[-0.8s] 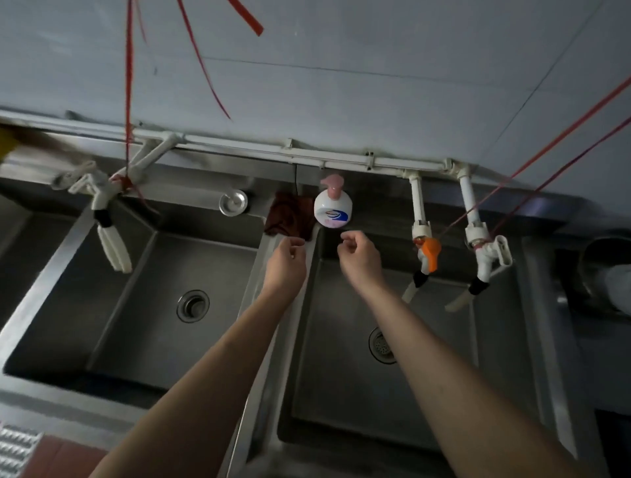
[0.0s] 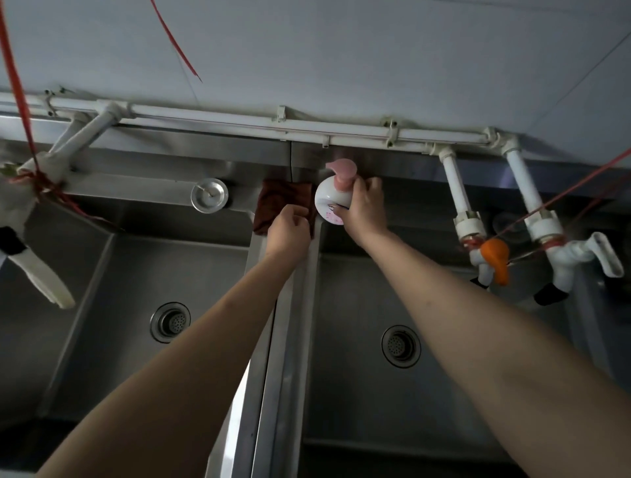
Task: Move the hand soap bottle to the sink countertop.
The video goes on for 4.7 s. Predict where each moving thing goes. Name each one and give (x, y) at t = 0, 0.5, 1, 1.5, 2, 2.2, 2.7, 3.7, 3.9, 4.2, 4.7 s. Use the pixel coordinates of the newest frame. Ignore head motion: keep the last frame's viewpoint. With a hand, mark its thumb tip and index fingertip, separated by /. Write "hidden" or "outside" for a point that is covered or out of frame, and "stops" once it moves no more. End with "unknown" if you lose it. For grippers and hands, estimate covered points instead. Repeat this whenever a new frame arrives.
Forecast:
white hand soap bottle with pink pump: (335, 196) (335, 254) (553, 451) outside outside outside outside outside outside outside outside
left hand: (299, 220)/(305, 212) (289, 244)/(297, 235) (454, 384)/(461, 367) outside outside outside outside outside outside outside outside
right hand: (334, 211)/(352, 186) (334, 266)/(352, 235) (518, 448)/(551, 403) outside outside outside outside outside outside outside outside

